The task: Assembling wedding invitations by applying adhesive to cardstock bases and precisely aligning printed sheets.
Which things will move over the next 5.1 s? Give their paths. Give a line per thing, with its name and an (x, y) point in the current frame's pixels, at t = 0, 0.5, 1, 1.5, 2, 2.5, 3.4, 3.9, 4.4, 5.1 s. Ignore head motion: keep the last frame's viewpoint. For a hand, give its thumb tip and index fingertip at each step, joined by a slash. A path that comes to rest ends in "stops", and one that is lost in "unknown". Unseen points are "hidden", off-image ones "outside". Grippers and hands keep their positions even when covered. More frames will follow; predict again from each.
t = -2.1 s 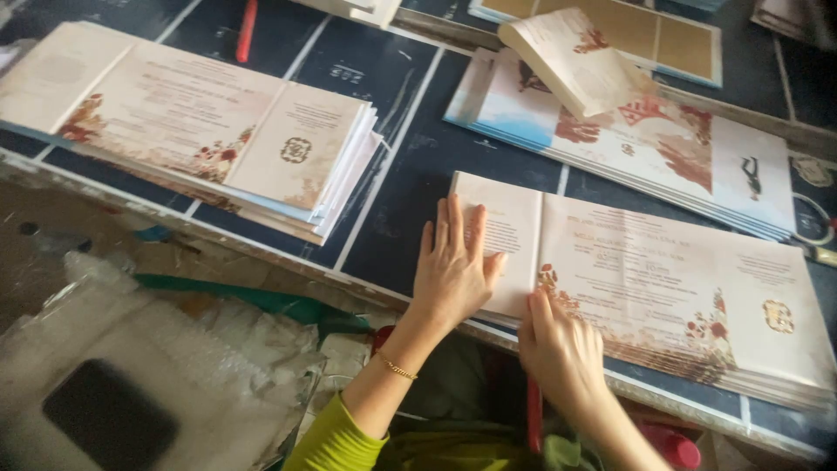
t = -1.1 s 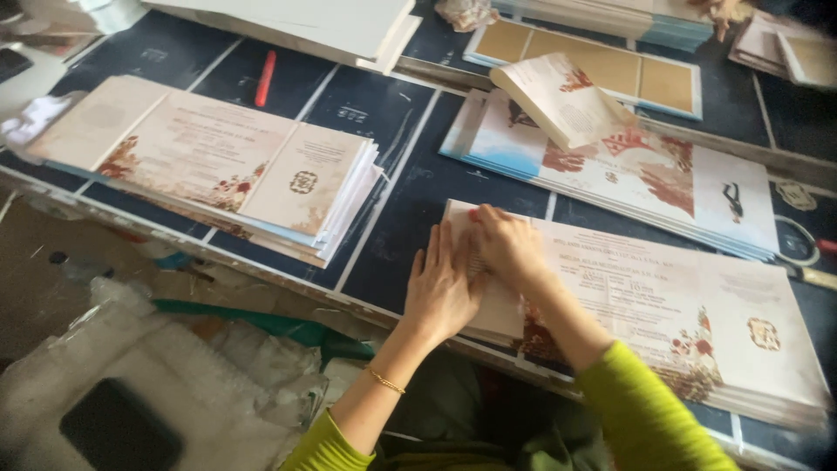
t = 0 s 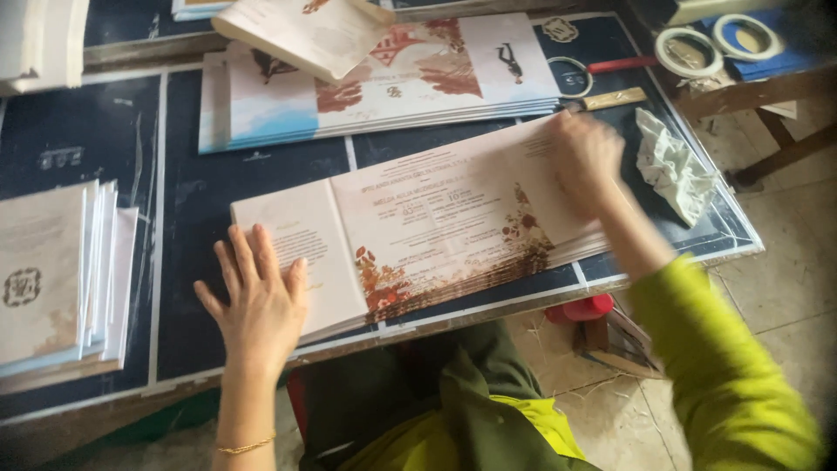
red creasing tool: hidden (653, 260) (639, 304) (512, 181) (518, 190) (557, 266) (438, 255) (481, 221) (488, 263) (524, 196)
floral trifold invitation card: (432, 222) (429, 221) (437, 231) (423, 231) (426, 229) (426, 229) (426, 229) (426, 229) (426, 229) (410, 238)
left hand: (299, 265)/(259, 231) (477, 179)/(451, 146) (544, 271)/(523, 220) (539, 275)/(496, 219) (539, 271)/(498, 216) (507, 356)/(533, 328) (496, 436)/(491, 401) (387, 261)/(393, 251) (373, 226)/(350, 191) (246, 267)/(230, 237)
right hand: (560, 132)/(566, 133) (636, 228)/(639, 221) (623, 265)/(625, 248) (486, 138)/(499, 141) (488, 146)/(496, 142) (535, 224)/(545, 231) (393, 218)/(388, 201) (438, 230)/(444, 236) (450, 279)/(442, 278) (490, 156)/(500, 159)

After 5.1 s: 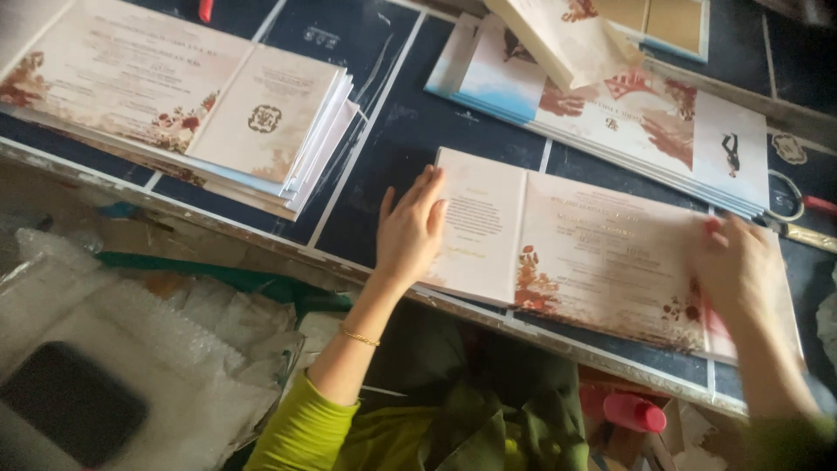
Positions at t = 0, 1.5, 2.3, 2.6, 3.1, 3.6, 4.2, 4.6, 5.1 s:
red creasing tool: (713, 281) hidden (735, 374) (726, 370) (807, 263) outside (780, 254) (806, 372) (619, 204)
crumpled pale cloth: (829, 334) (829, 334) (829, 334) (829, 334) (829, 334) (802, 350) (721, 247) (741, 331) (560, 174)
floral trifold invitation card: (608, 259) (594, 262) (596, 260) (590, 258) (593, 269) (596, 267) (600, 261) stops
left hand: (442, 203)/(443, 171) (439, 199)/(446, 174) (444, 205)/(449, 180) (446, 202)/(449, 177) (446, 207)/(452, 181) (449, 210)/(449, 178) (639, 299)/(635, 249) (640, 295)/(636, 231) (540, 230)/(575, 192)
right hand: (706, 228)/(704, 236) (784, 248)/(790, 256) (723, 338)/(716, 317) (693, 374)/(691, 320) (776, 239)/(761, 234) (834, 362)/outside (767, 252)/(769, 248) (776, 360)/(779, 359) (582, 190)/(594, 182)

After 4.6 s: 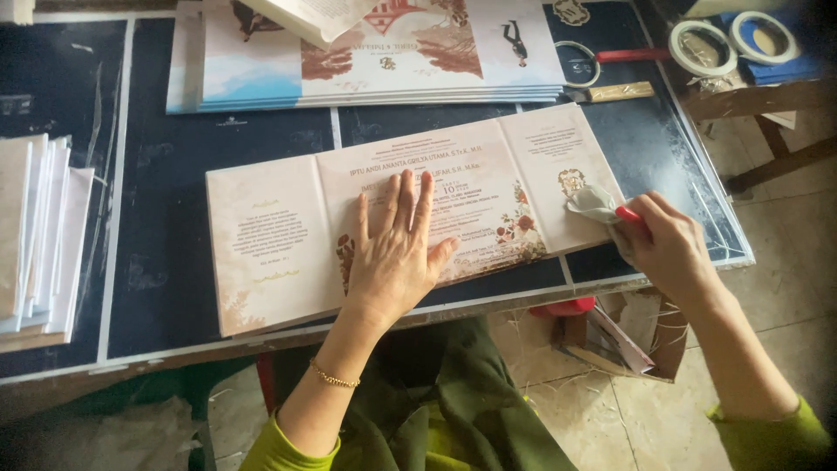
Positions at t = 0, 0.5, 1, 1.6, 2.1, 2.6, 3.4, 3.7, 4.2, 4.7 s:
red creasing tool: (643, 225) (422, 147) (440, 144) (592, 133) (287, 238) (255, 166) (338, 312) (412, 290) (426, 233) (541, 130)
crumpled pale cloth: (596, 205) (364, 137) (397, 117) (530, 100) (240, 224) (218, 186) (267, 285) (338, 267) (373, 203) (478, 107)
left hand: (459, 238)/(430, 175) (339, 220)/(347, 166) (217, 210)/(196, 186) (201, 219)/(134, 160) (186, 218)/(143, 157) (194, 211)/(131, 159) (213, 204)/(204, 170) (205, 205)/(198, 171) (204, 204)/(164, 155) (200, 207)/(152, 159)
right hand: (619, 225)/(621, 224) (381, 149)/(388, 136) (396, 151)/(400, 136) (535, 119)/(580, 89) (257, 258)/(243, 232) (225, 188)/(203, 156) (303, 306)/(297, 277) (372, 286)/(370, 271) (377, 225)/(376, 195) (502, 113)/(500, 109)

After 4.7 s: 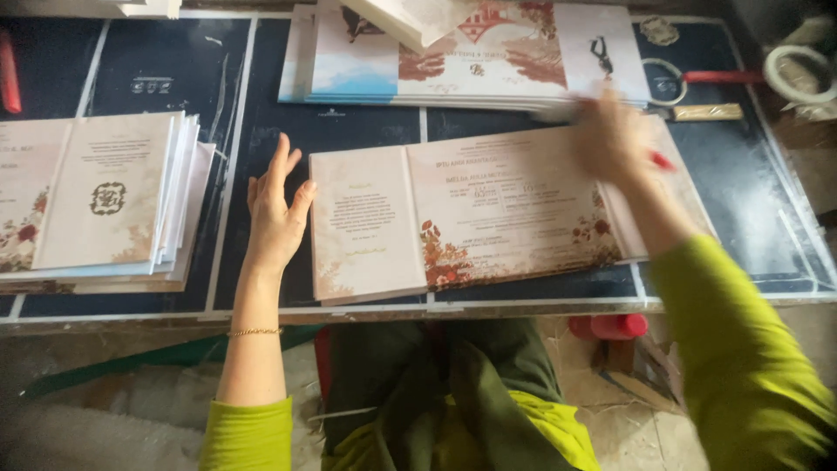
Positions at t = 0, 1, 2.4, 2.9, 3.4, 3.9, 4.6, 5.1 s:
red creasing tool: (628, 141) (719, 239) (768, 207) (769, 193) (605, 222) (599, 249) (748, 176) (757, 187)
crumpled pale cloth: (565, 115) (678, 180) (727, 150) (719, 152) (673, 186) (653, 188) (713, 103) (750, 111)
left hand: (314, 183)/(283, 137) (318, 183)/(302, 138) (532, 187)/(506, 120) (508, 173)/(501, 114) (502, 172)/(505, 118) (394, 193)/(366, 134) (395, 162)/(392, 121) (461, 90)/(463, 99)
right hand: (589, 122)/(587, 119) (668, 188)/(703, 200) (726, 160)/(747, 141) (751, 176)/(733, 143) (564, 223)/(550, 222) (557, 254)/(550, 258) (714, 140)/(701, 119) (719, 151)/(746, 134)

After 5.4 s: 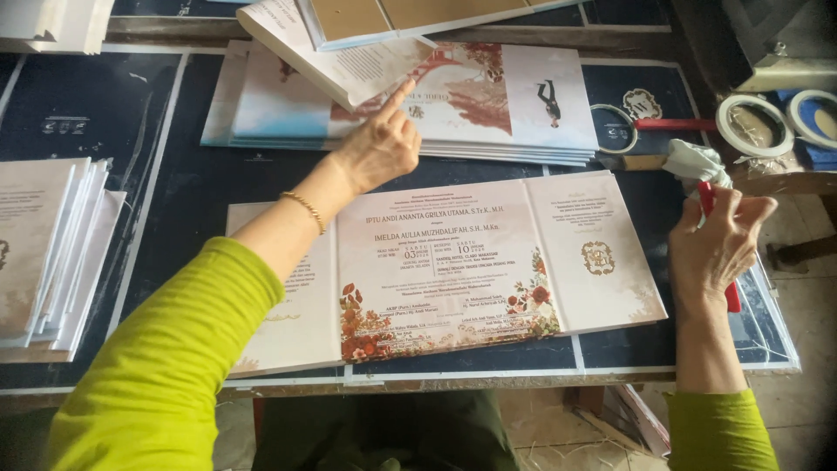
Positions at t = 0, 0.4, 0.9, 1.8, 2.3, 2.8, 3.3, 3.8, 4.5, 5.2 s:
red creasing tool: (718, 246) (721, 249) (719, 249) (676, 308) (674, 299) (453, 218) (393, 168) (416, 332) (629, 238) (590, 176)
crumpled pale cloth: (696, 162) (694, 165) (692, 166) (689, 188) stops
brown cardstock base with white border: (438, 10) (395, 46) (410, 144) (446, 271) (445, 264) (414, 279) stops
left hand: (397, 121)/(397, 138) (397, 19)/(408, 8) (371, 45)/(370, 49) (302, 286)/(277, 235) (301, 283)/(265, 234) (306, 284)/(274, 238) (310, 277)/(284, 238) (312, 279)/(308, 239) (335, 267)/(328, 225) (497, 285)/(485, 238)
right hand: (696, 201)/(715, 195) (699, 198)/(721, 191) (695, 201)/(716, 197) (638, 293)/(673, 308) (632, 292)/(670, 296) (393, 254)/(388, 244) (330, 196)/(337, 191) (346, 348)/(345, 350) (538, 224)/(542, 218) (513, 193)/(516, 183)

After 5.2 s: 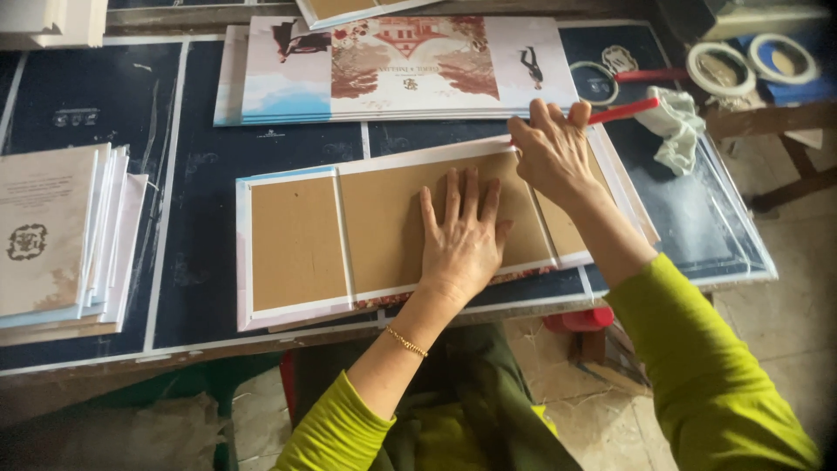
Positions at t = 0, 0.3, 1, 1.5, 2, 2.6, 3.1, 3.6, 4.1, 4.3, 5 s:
red creasing tool: (585, 120) (585, 118) (637, 244) (683, 234) hidden hidden (687, 254) (633, 235) (564, 237) (553, 225) hidden
printed floral paper sheet: hidden hidden hidden hidden hidden (431, 64) outside (426, 207) (361, 180) (374, 180) (639, 242)
left hand: (512, 223)/(497, 182) (512, 223)/(498, 182) (524, 238)/(517, 202) (530, 272)/(526, 221) (338, 127)/(317, 77) (380, 70)/(343, 49) (364, 24)/outside (372, 240)/(322, 168) (324, 236)/(300, 205) (323, 248)/(291, 222) (618, 402)/(621, 318)
right hand: (515, 145)/(517, 135) (524, 149)/(519, 139) (565, 247)/(567, 247) (636, 181)/(640, 193) (642, 185)/(645, 202) (642, 187)/(647, 204) (638, 182)/(644, 204) (605, 230)/(616, 237) (533, 239)/(543, 241) (521, 228)/(527, 237) (523, 201)/(540, 219)

